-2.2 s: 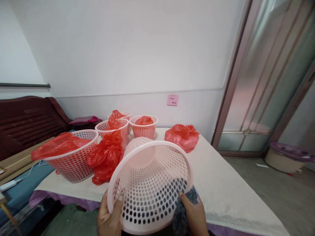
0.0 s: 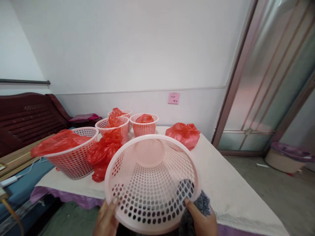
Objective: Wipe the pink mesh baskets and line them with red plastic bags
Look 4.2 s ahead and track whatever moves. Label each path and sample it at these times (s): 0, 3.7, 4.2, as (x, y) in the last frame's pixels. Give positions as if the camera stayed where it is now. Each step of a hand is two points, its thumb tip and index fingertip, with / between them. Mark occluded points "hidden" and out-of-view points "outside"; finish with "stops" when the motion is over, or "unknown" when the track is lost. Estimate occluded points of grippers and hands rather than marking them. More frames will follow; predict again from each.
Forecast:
pink mesh basket: (152, 180) (146, 165) (152, 162)
left hand: (121, 196)/(119, 186) (120, 162)/(124, 164) (126, 151)/(132, 155)

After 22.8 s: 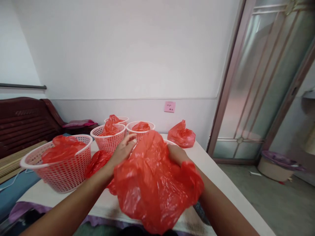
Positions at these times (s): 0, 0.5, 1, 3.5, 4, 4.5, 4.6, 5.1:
pink mesh basket: (168, 144) (168, 144) (168, 144) (150, 178) (153, 173) (146, 176) (143, 175) (149, 182)
red plastic bag: (155, 182) (160, 168) (161, 160) (154, 164) (159, 177) (153, 187) (150, 188) (144, 187)

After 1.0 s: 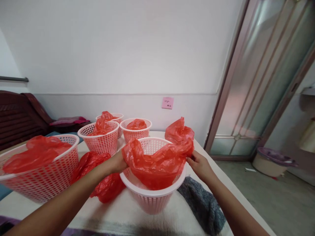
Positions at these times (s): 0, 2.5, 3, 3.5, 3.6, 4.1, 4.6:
pink mesh basket: (153, 184) (144, 193) (148, 185) (139, 188) (135, 188) (142, 201) (140, 190)
red plastic bag: (157, 165) (150, 172) (155, 189) (148, 201) (144, 204) (136, 207) (127, 206)
left hand: (140, 159)/(140, 156) (116, 164)/(114, 174) (120, 199)/(121, 195) (96, 159)/(100, 159) (125, 152)/(126, 155) (133, 155)/(132, 155) (114, 153)/(116, 165)
right hand: (186, 157)/(185, 157) (195, 193)/(192, 198) (185, 170)/(184, 164) (185, 183)/(181, 176) (183, 184)/(179, 176) (184, 195)/(180, 179) (188, 205)/(176, 182)

